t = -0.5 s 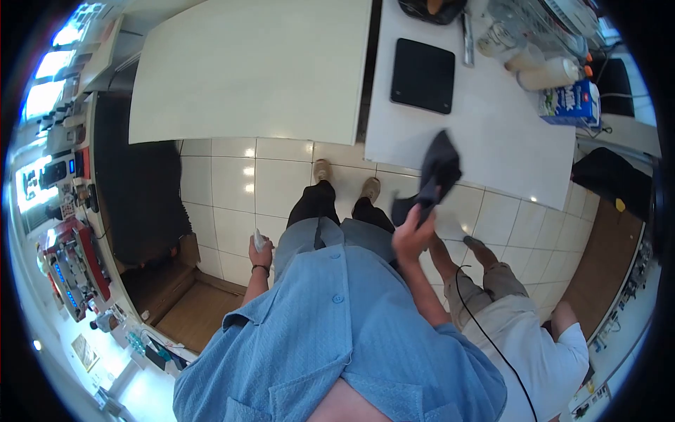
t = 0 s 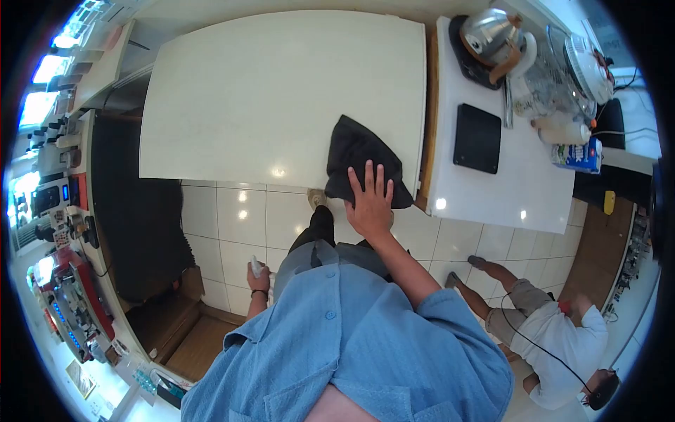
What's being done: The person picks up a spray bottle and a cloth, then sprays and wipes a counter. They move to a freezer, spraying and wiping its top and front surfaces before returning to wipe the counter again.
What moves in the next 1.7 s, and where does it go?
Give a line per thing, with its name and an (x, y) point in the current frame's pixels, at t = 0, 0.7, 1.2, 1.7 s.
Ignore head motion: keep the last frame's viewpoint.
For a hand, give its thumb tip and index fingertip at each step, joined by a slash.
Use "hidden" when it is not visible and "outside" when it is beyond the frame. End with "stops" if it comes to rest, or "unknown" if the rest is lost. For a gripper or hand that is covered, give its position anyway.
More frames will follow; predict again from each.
black cloth: (365, 160) (314, 45) (253, 79) (375, 60)
small white spray bottle: (255, 267) (229, 280) (232, 265) (235, 275)
left hand: (267, 267)/(261, 263) (238, 277)/(232, 274) (240, 264)/(234, 261) (243, 274)/(237, 270)
right hand: (349, 199)/(351, 168) (291, 66)/(296, 42) (249, 104)/(239, 84) (354, 70)/(368, 50)

